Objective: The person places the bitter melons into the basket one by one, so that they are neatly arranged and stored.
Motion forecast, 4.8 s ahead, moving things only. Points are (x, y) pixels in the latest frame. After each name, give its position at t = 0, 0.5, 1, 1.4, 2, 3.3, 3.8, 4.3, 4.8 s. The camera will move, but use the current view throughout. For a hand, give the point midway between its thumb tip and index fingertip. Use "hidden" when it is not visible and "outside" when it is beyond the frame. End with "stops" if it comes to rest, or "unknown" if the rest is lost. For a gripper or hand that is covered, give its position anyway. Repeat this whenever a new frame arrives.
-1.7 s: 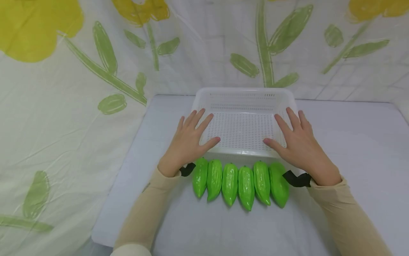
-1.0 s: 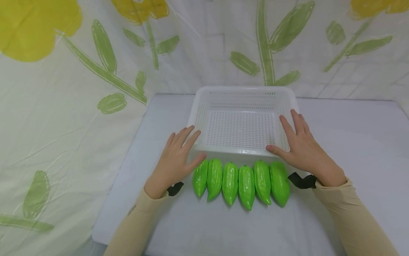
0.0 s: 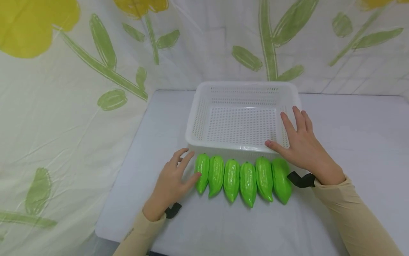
green bitter melon: (202, 173) (202, 173) (202, 173) (201, 173) (210, 173) (241, 130) (253, 115) (266, 105) (272, 110)
left hand: (194, 163) (202, 165) (204, 165) (202, 165) (212, 164) (244, 121) (257, 105) (271, 95) (277, 103)

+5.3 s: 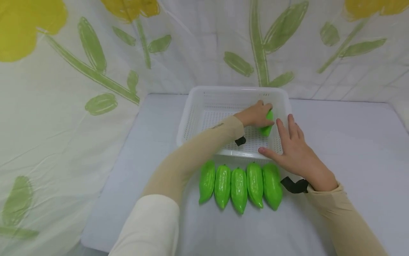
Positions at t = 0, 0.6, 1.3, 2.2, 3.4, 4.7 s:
left hand: (271, 115) (273, 113) (272, 113) (263, 99) (231, 124) (206, 170)

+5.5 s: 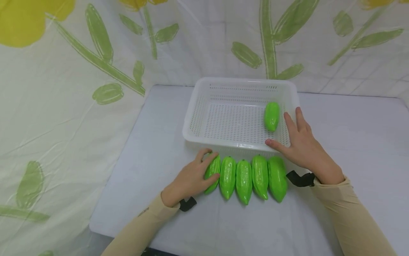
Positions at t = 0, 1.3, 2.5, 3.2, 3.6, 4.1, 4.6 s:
green bitter melon: (212, 174) (215, 175) (230, 135) (240, 118) (249, 111) (256, 103) (263, 106)
left hand: (216, 164) (221, 165) (236, 125) (245, 108) (254, 101) (262, 92) (269, 96)

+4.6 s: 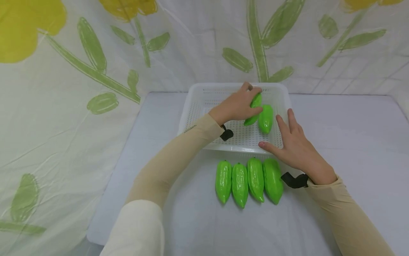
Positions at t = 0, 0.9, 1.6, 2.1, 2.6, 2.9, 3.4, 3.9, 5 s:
green bitter melon: (254, 109) (254, 117) stops
left hand: (260, 99) (259, 108) (258, 108) (258, 107) (256, 104) (256, 99) (258, 100) (255, 112) (238, 164)

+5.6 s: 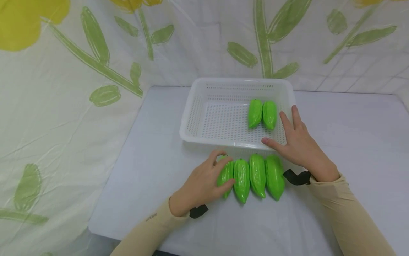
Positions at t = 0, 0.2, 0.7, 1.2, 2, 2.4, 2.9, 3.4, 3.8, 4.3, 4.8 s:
green bitter melon: (225, 177) (225, 177) (225, 177) (225, 177) (224, 178) (226, 179) (229, 166) (228, 138) (232, 118) (239, 106) (244, 98)
left hand: (231, 171) (230, 170) (229, 167) (229, 168) (228, 169) (229, 170) (233, 157) (232, 129) (236, 108) (244, 96) (247, 87)

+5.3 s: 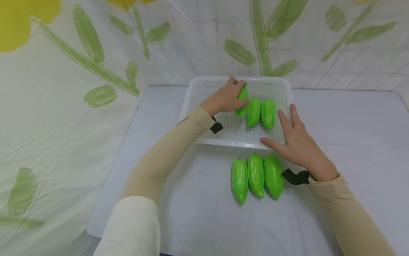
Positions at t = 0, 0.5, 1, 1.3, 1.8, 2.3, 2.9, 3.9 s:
green bitter melon: (242, 101) (240, 109) stops
left hand: (245, 91) (245, 101) (247, 103) (248, 104) (248, 103) (247, 103) (242, 98) (239, 135)

